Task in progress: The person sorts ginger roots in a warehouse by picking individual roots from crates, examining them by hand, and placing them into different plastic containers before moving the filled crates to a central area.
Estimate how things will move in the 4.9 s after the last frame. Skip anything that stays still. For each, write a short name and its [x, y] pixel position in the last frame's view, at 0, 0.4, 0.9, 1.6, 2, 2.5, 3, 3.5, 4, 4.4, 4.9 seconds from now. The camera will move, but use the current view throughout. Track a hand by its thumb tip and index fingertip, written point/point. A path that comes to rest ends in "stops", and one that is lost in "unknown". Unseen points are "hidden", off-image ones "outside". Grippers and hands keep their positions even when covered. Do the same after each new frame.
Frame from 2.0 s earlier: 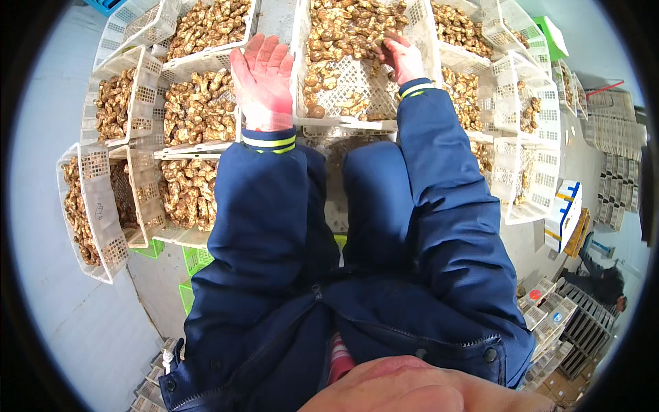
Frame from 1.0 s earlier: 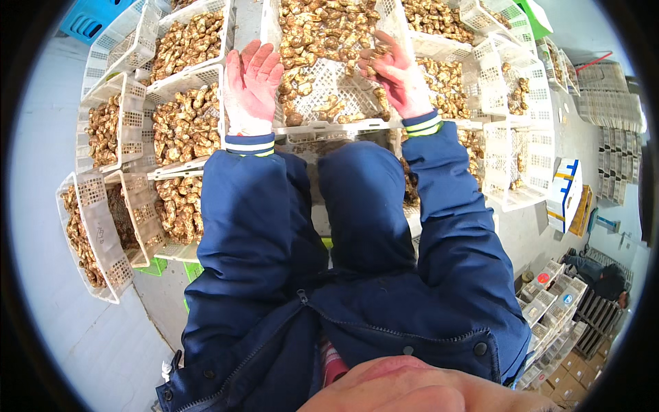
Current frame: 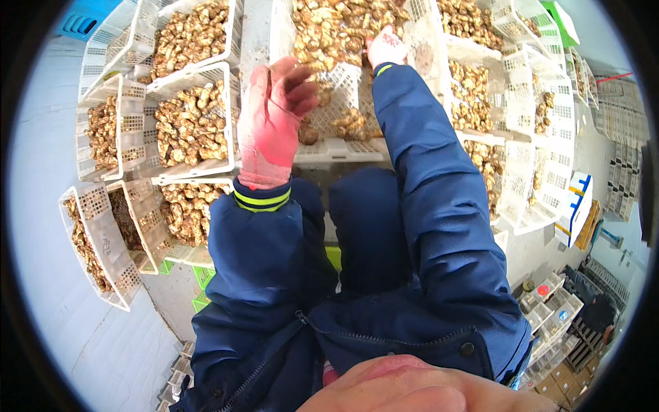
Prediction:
thick ginger root with pale end: [372, 43] [384, 36] [386, 56] [346, 62] [349, 56] [372, 59] [372, 60] [369, 60] [372, 60] [365, 60] [375, 64]
left hand: [253, 73]/[287, 64] [275, 64]/[306, 55] [305, 77]/[330, 76] [326, 78]/[343, 101] [318, 72]/[350, 89] [302, 72]/[323, 84] [296, 73]/[318, 76] [293, 72]/[312, 75] unknown
right hand: [366, 40]/[385, 35] [397, 34]/[400, 25] [399, 60]/[396, 23] [352, 87]/[337, 44] [347, 90]/[335, 42] [375, 70]/[367, 46] [379, 76]/[372, 50] [377, 79]/[377, 43] [382, 74]/[382, 43] [377, 79]/[374, 44] [378, 79]/[373, 45]

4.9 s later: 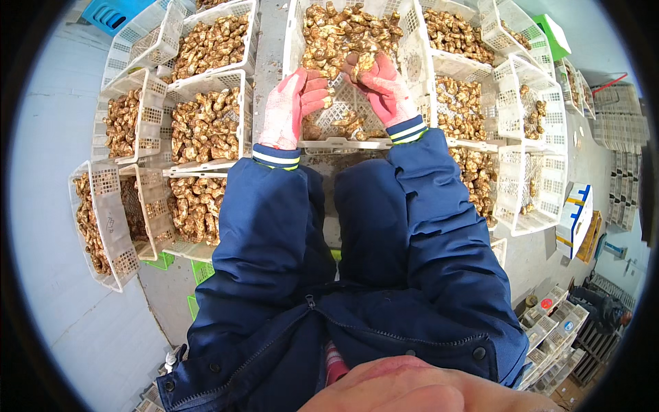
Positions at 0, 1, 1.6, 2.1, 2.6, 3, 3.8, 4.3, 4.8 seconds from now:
thick ginger root with pale end: [364, 65] [274, 47] hidden hidden hidden hidden hidden hidden hidden
stubby brown ginger root: hidden hidden [352, 64] [356, 61] [347, 62] [381, 63] hidden hidden hidden
pale ginger root with dark knob: hidden hidden hidden hidden hidden hidden [369, 71] [356, 64] [337, 65]
left hand: [301, 70]/[316, 75] [268, 72]/[283, 66] [269, 69]/[281, 75] [284, 68]/[300, 65] [283, 73]/[300, 70] [286, 70]/[302, 69] [287, 65]/[304, 68] [308, 74]/[323, 77] [326, 78]/[339, 84]
right hand: [365, 75]/[362, 50] [310, 44]/[309, 34] [360, 70]/[363, 50] [373, 56]/[369, 46] [354, 73]/[350, 46] [395, 76]/[394, 60] [368, 82]/[379, 71] [370, 63]/[362, 46] [346, 76]/[345, 44]

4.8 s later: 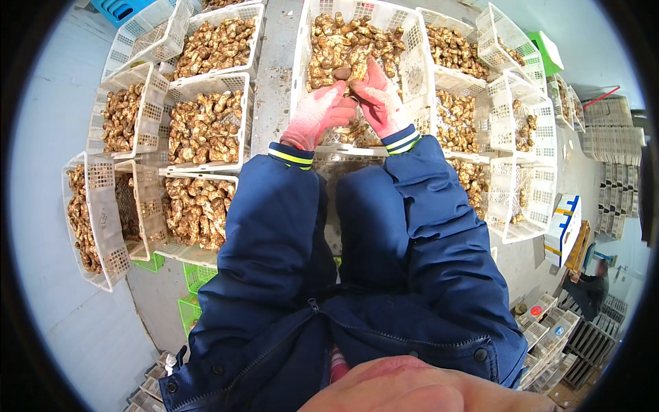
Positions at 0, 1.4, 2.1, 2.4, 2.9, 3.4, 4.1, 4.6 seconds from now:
tan ginger root with brown tip: hidden hidden hidden hidden [351, 79] [347, 82] [336, 84] [323, 87]
left hand: [339, 85]/[348, 93] [351, 75]/[352, 69] [84, 179]/[98, 159] [166, 109]/[179, 88] [255, 90]/[272, 82] [258, 88]/[274, 80] [301, 89]/[318, 95] [305, 90]/[311, 87]
right hand: [360, 84]/[358, 55] [377, 87]/[379, 64] [337, 101]/[332, 82] [379, 76]/[375, 61] [335, 87]/[344, 75] [359, 80]/[347, 66] [339, 92]/[332, 64] [336, 100]/[336, 74]

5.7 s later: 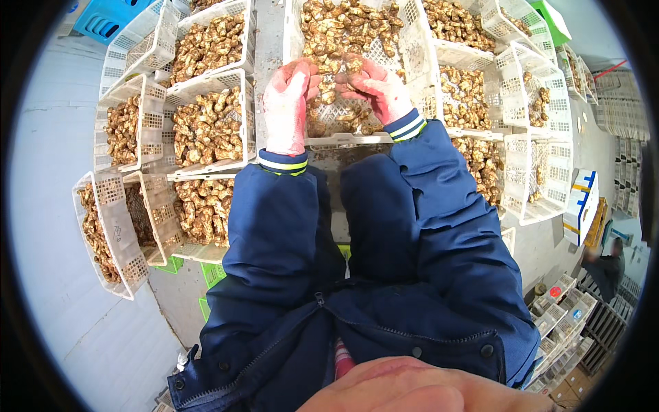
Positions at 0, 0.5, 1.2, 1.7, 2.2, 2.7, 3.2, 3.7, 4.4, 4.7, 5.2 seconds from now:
tan ginger root with brown tip: [344, 65] [358, 69] hidden hidden hidden hidden hidden hidden hidden hidden hidden
short ginger root with round brown end: hidden hidden [350, 66] [350, 66] [363, 77] hidden hidden hidden hidden hidden hidden
large golden ginger root: hidden hidden hidden hidden hidden hidden hidden hidden [319, 87] [320, 91] [311, 51]
left hand: [304, 66]/[310, 62] [298, 67]/[306, 61] [282, 68]/[293, 62] [291, 65]/[301, 60] [285, 65]/[295, 59] [284, 62]/[293, 56] [275, 57]/[286, 49] [261, 66]/[273, 57] [262, 67]/[273, 59] [270, 64]/[282, 56] [302, 71]/[317, 72]
right hand: [361, 80]/[349, 59] [365, 78]/[357, 54] [345, 69]/[350, 59] [361, 62]/[353, 54] [372, 68]/[356, 54] [473, 134]/[481, 120] [353, 79]/[353, 71] [313, 99]/[310, 88] [330, 86]/[323, 73] [333, 93]/[319, 82] [331, 56]/[340, 23]

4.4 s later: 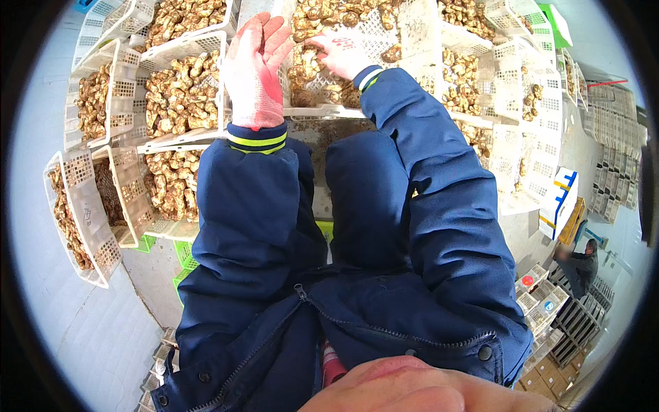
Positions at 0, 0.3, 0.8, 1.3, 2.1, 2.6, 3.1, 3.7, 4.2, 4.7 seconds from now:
large golden ginger root: [308, 54] [309, 58] [309, 11] [301, 8] [479, 162] hidden hidden hidden hidden hidden
knobby brown and cream ginger root: hidden hidden hidden hidden hidden hidden hidden hidden [338, 33] [325, 42]
left hand: [250, 25]/[264, 18] [260, 22]/[274, 15] [297, 33]/[312, 36] [308, 34]/[320, 34] [300, 39]/[303, 38] [227, 26]/[268, 28] [238, 23]/[273, 19] [247, 23]/[282, 22] [242, 24]/[274, 21] [240, 22]/[279, 22]
right hand: [320, 53]/[314, 39] [322, 61]/[308, 48] [332, 20]/outside [339, 25]/[328, 11] [486, 162]/[491, 158] [413, 43]/[408, 29] [328, 63]/[326, 55] [307, 49]/[316, 34] [335, 47]/[334, 32] [330, 50]/[328, 37]

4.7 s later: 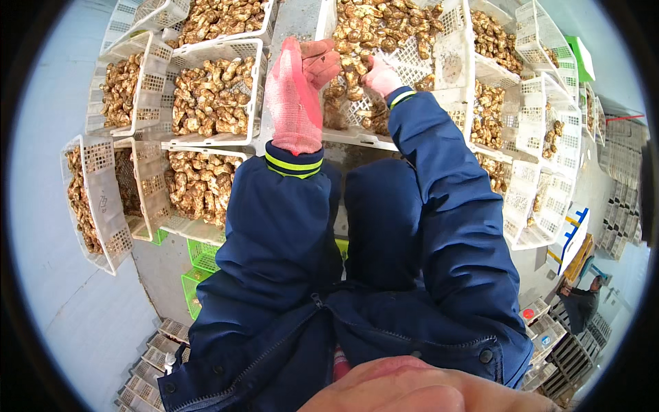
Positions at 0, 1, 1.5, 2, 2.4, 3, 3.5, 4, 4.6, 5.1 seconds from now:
knobby brown and cream ginger root: [360, 66] [384, 69] [358, 68] [398, 64] [395, 60] [385, 65] [363, 59] [372, 75] [382, 94] hidden
left hand: [288, 42]/[325, 47] [367, 77]/[377, 77] [352, 77]/[341, 49] [336, 53]/[337, 46] [337, 54]/[341, 50] [371, 87]/[359, 67] [367, 66]/[371, 67] [369, 89]/[375, 82] [384, 123]/[387, 114] [281, 47]/[298, 35]
right hand: [365, 75]/[364, 61] [388, 70]/[377, 45] [369, 86]/[375, 41] [412, 67]/[396, 47] [406, 73]/[397, 41] [406, 67]/[397, 45] [426, 63]/[402, 39] [425, 80]/[399, 67] [394, 82]/[379, 63] [490, 144]/[494, 131]

